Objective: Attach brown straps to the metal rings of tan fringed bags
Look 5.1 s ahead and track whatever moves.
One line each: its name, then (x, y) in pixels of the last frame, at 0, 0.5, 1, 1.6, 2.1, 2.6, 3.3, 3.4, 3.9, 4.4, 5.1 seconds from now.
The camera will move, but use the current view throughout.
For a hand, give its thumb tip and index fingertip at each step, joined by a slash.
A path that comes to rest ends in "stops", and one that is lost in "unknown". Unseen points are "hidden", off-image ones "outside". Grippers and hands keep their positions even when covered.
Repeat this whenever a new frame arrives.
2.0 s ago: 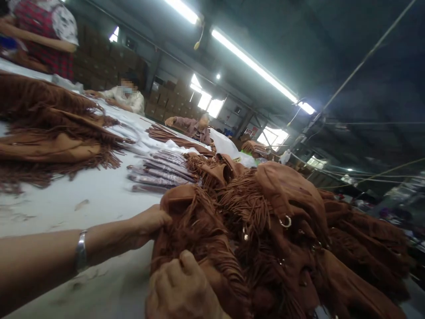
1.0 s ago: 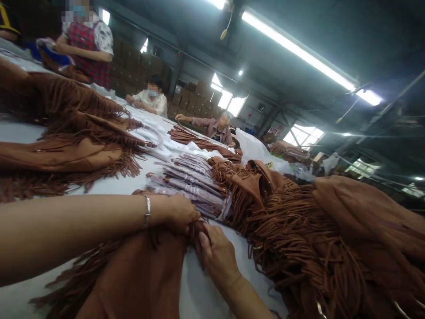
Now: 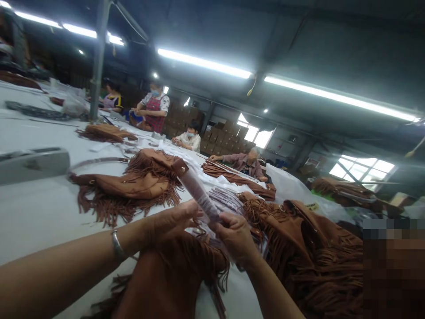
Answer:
tan fringed bag: (166, 284) (166, 284) (166, 284) outside outside outside outside outside outside outside outside
brown strap in plastic sleeve: (209, 208) outside outside (258, 273) outside outside outside outside outside outside outside
left hand: (203, 212)/(214, 204) outside outside (232, 258)/(226, 254) (240, 276)/(227, 274) (239, 316)/(233, 281) outside/(236, 296) (242, 315)/(235, 292) (230, 315)/(234, 284) (231, 317)/(238, 290) (235, 313)/(238, 284)
right hand: (208, 222)/(209, 229) outside outside (280, 291)/(263, 314) (250, 283)/(244, 295) (260, 297)/(256, 304) (248, 303)/(244, 310) (242, 307)/(242, 309) (242, 309)/(245, 311) (242, 310)/(245, 312) (244, 309)/(244, 308)

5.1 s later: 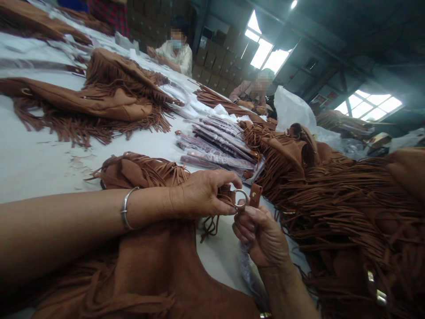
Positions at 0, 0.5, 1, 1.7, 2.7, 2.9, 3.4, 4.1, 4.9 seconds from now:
tan fringed bag: (153, 270) (151, 269) (150, 274) (153, 268) (152, 267) (151, 268) (149, 269) (147, 274) (144, 271)
brown strap in plastic sleeve: (247, 270) (246, 270) (251, 274) (253, 268) (263, 264) (272, 258) (265, 256) (256, 256) (250, 255)
left hand: (236, 210)/(240, 191) (235, 218)/(234, 203) (219, 227)/(234, 203) (230, 212)/(240, 197) (229, 217)/(228, 205) (229, 221)/(225, 207) (228, 225)/(227, 211) (227, 228)/(222, 213) (226, 229)/(221, 216)
right hand: (246, 207)/(244, 206) (248, 200)/(244, 209) (238, 200)/(239, 215) (244, 206)/(242, 208) (250, 197)/(238, 207) (245, 205)/(238, 200) (243, 205)/(235, 210) (239, 204)/(233, 210) (236, 207)/(233, 215)

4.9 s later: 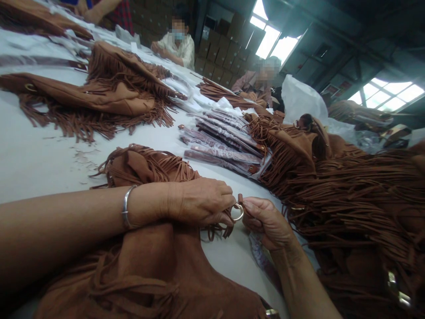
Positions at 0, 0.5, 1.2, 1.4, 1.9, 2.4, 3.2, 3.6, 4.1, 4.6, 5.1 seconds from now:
left hand: (232, 225)/(228, 211) (231, 224)/(227, 213) (233, 228)/(230, 212) (234, 228)/(233, 211) (234, 220)/(239, 204) (225, 221)/(243, 204) (229, 211)/(230, 201) (227, 212)/(228, 204) (226, 217)/(228, 204) (230, 219)/(225, 203) (223, 215)/(223, 207)
right hand: (243, 203)/(240, 211) (242, 201)/(241, 214) (244, 204)/(240, 213) (245, 204)/(240, 213) (249, 201)/(249, 213) (242, 197)/(243, 207) (246, 197)/(240, 200) (243, 198)/(243, 207) (241, 202)/(238, 208) stops

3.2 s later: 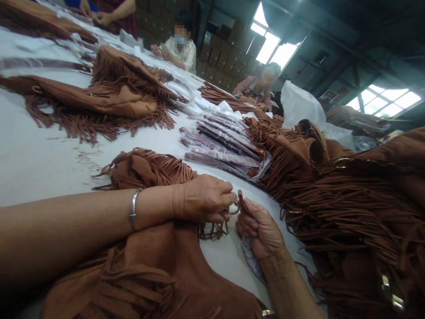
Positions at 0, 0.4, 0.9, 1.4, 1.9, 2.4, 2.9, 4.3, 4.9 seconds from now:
left hand: (227, 213)/(228, 203) (225, 214)/(226, 206) (224, 218)/(226, 207) (228, 220)/(223, 205) (222, 217)/(222, 209) (221, 217)/(221, 208) (222, 218)/(221, 213) unknown
right hand: (244, 199)/(238, 203) (241, 200)/(241, 209) (239, 204)/(236, 210) (239, 200)/(239, 208) (238, 200)/(237, 208) (238, 201)/(238, 209) (239, 204)/(240, 215) unknown

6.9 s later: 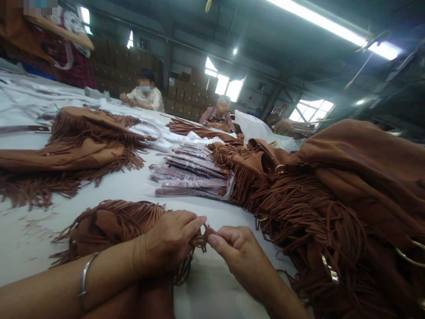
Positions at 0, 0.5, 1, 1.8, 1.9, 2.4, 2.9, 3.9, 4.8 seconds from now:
tan fringed bag: (123, 297) (127, 236) (154, 270) (140, 277) (141, 282) (131, 293) (153, 275) outside outside
brown strap in plastic sleeve: (211, 233) (209, 235) (219, 227) (255, 222) (255, 219) (261, 224) (268, 227) (290, 243) (279, 264)
left hand: (198, 236)/(207, 220) (194, 242)/(203, 225) (213, 223)/(218, 219) (227, 204)/(215, 209) (230, 201)/(218, 207) (231, 219)/(224, 217) (226, 189)/(218, 195) outside outside
right hand: (208, 237)/(219, 257) (209, 239)/(219, 259) (225, 227)/(223, 234) (272, 250)/(267, 242) (275, 246)/(268, 241) (276, 238)/(268, 240) (274, 236)/(264, 242) (290, 239)/(281, 246) (278, 247)/(277, 235)

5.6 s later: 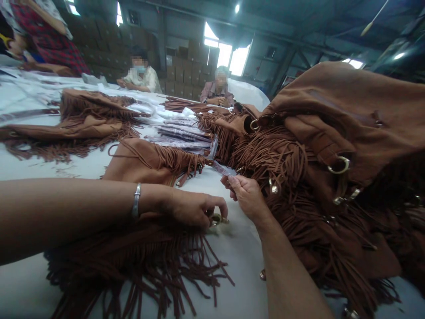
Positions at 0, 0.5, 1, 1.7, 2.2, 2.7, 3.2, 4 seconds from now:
tan fringed bag: (133, 230) (131, 215) (138, 203) (129, 219) (130, 210) stops
brown strap in plastic sleeve: (226, 172) (215, 170) (209, 165) (213, 175) (209, 179) (208, 170) (221, 177) (215, 179)
left hand: (206, 228)/(225, 219) (195, 193)/(203, 184) (194, 187)/(198, 179) (197, 201)/(206, 198) (194, 180)/(201, 194) (191, 174)/(196, 181) (198, 182)/(197, 199) (198, 179)/(196, 198)
right hand: (229, 175)/(222, 183) (215, 185)/(222, 190) (200, 184)/(201, 188) (205, 200)/(206, 203) (211, 186)/(214, 181) (213, 180)/(216, 190) (211, 194)/(208, 196) (205, 193)/(209, 205)

